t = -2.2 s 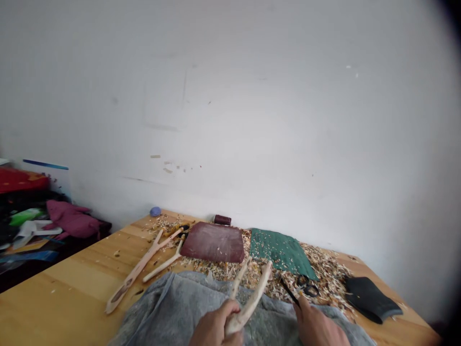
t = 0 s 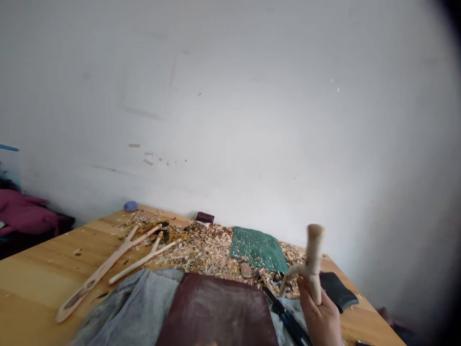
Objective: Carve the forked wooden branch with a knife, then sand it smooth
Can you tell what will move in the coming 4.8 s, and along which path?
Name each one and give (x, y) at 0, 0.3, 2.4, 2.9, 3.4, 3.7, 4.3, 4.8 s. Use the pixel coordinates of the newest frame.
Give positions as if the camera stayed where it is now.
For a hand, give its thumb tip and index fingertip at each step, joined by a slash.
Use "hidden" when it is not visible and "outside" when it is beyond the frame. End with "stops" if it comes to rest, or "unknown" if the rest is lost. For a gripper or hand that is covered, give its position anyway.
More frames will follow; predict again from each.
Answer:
pale forked wooden branch: (310, 272) (265, 283) (256, 300) (252, 293) (246, 290) (235, 276) (249, 283) (256, 297)
maroon sandpaper sheet: (213, 283) (228, 326) (223, 326) (227, 327) (224, 335) (224, 340) (224, 338) (225, 343)
right hand: (296, 282)/(297, 284) (282, 284)/(271, 265) (222, 335)/(215, 333) (231, 310)/(231, 316) (223, 322)/(225, 326) (216, 314)/(216, 317) (227, 313)/(232, 313) (228, 315)/(230, 319)

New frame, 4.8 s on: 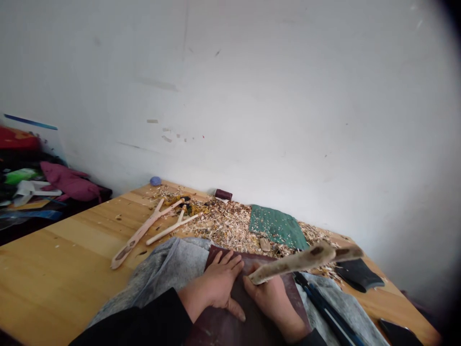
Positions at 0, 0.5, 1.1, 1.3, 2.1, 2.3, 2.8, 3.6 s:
pale forked wooden branch: (277, 268) (278, 276) (288, 276) (261, 276) (276, 274) (278, 265) (274, 274) (285, 279)
left hand: (244, 324)/(246, 264) (244, 325)/(247, 264) (245, 334)/(246, 265) stops
right hand: (250, 280)/(252, 283) (250, 283)/(251, 285) (258, 281)/(257, 282) (259, 296)/(257, 294) (247, 298)/(248, 298) (247, 283)/(251, 284) (243, 296)/(247, 293) (249, 283)/(252, 283)

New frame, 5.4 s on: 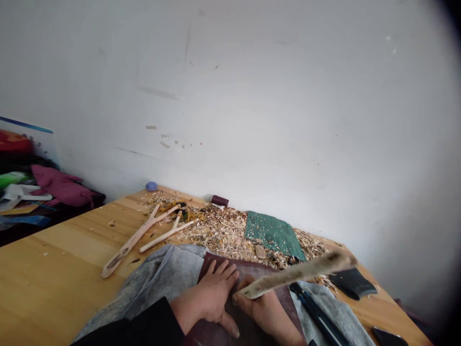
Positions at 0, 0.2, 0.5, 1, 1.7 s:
pale forked wooden branch: (274, 282) (274, 282) (273, 282) (257, 278) (262, 280)

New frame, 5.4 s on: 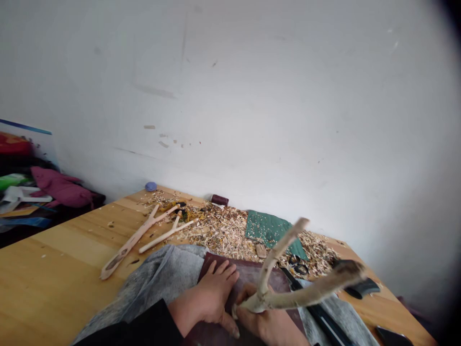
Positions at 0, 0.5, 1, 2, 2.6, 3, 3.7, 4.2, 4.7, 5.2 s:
pale forked wooden branch: (263, 300) (265, 293) (267, 287) (264, 286) (266, 284) (257, 276) (261, 292) (253, 285) (254, 278) (260, 285)

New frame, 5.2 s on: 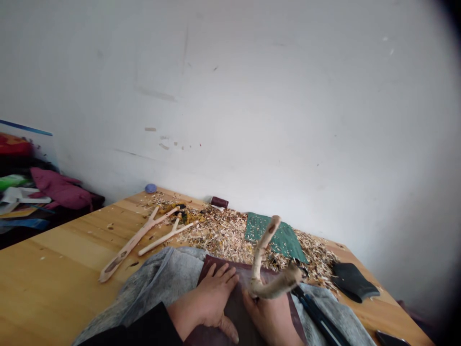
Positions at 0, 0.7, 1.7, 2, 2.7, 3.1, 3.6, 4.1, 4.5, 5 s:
pale forked wooden branch: (259, 288) (256, 283) (261, 290) (256, 279) (252, 287) (259, 290) (259, 297) (257, 287) (254, 279) (256, 286)
right hand: (248, 288)/(248, 293) (246, 292)/(250, 305) (237, 291)/(238, 295) (239, 294)/(244, 310) (241, 299)/(242, 308) (243, 289)/(242, 291) (237, 296)/(235, 294) (233, 296)/(235, 303) (243, 294)/(247, 307) (246, 290)/(247, 294)

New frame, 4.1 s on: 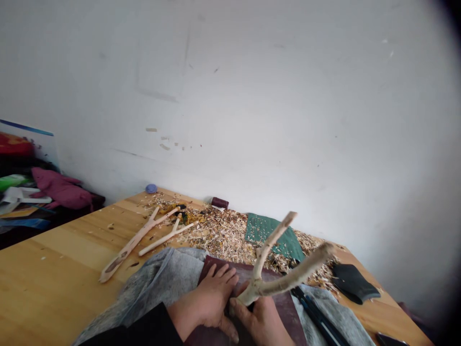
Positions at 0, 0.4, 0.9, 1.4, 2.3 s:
right hand: (233, 296)/(236, 304) (243, 295)/(247, 308) (247, 291)/(247, 295) (245, 288)/(246, 290) (236, 302)/(239, 314)

